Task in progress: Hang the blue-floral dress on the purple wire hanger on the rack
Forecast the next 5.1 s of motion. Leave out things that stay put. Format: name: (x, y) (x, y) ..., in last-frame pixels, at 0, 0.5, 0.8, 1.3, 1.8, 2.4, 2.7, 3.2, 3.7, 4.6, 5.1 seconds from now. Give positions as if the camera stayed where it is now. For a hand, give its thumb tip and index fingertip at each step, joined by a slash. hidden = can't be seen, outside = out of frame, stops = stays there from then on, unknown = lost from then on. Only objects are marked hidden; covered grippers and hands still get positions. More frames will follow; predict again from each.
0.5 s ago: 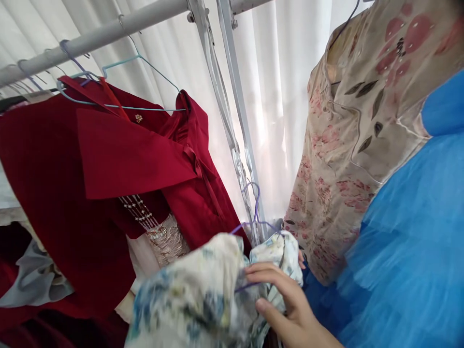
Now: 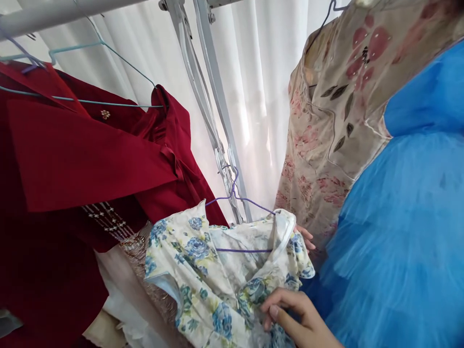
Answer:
blue-floral dress: (225, 280) (239, 277) (238, 265) (239, 262) (245, 252) (233, 250) (230, 257) (239, 241) (266, 291) (285, 309) (241, 277)
purple wire hanger: (236, 208) (236, 202) (236, 202) (236, 202) (236, 202) (236, 202) (236, 202) (236, 202) (236, 202) (236, 202) (224, 207)
right hand: (271, 307)/(262, 318) (252, 287)/(251, 287) (248, 287)/(251, 295) (251, 283)/(255, 297) (249, 244)/(252, 254) (237, 214)/(238, 224) (241, 221)/(240, 228) (243, 256)/(243, 263) (254, 271)/(254, 281) (308, 240)/(313, 249) (256, 210)/(255, 215)

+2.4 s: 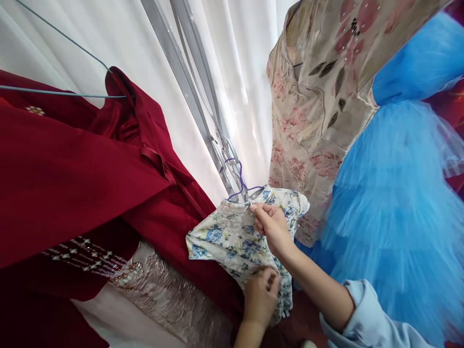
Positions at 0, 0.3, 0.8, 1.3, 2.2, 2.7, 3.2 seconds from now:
blue-floral dress: (250, 244) (257, 250) (253, 233) (288, 271) (314, 279) (270, 266) (251, 237)
purple wire hanger: (244, 190) (244, 190) (244, 190) (244, 190) (244, 190) (236, 202) (241, 196)
left hand: (275, 278)/(277, 278) (246, 212)/(249, 207) (174, 222)/(175, 220) (247, 245)/(248, 246) (288, 290)/(279, 281) (219, 290)/(218, 294) (174, 226)/(177, 218)
right hand: (252, 206)/(254, 216) (257, 212)/(256, 219) (260, 246)/(262, 252) (271, 257)/(273, 266) (318, 213)/(324, 219) (265, 197)/(265, 203) (272, 200)/(266, 204)

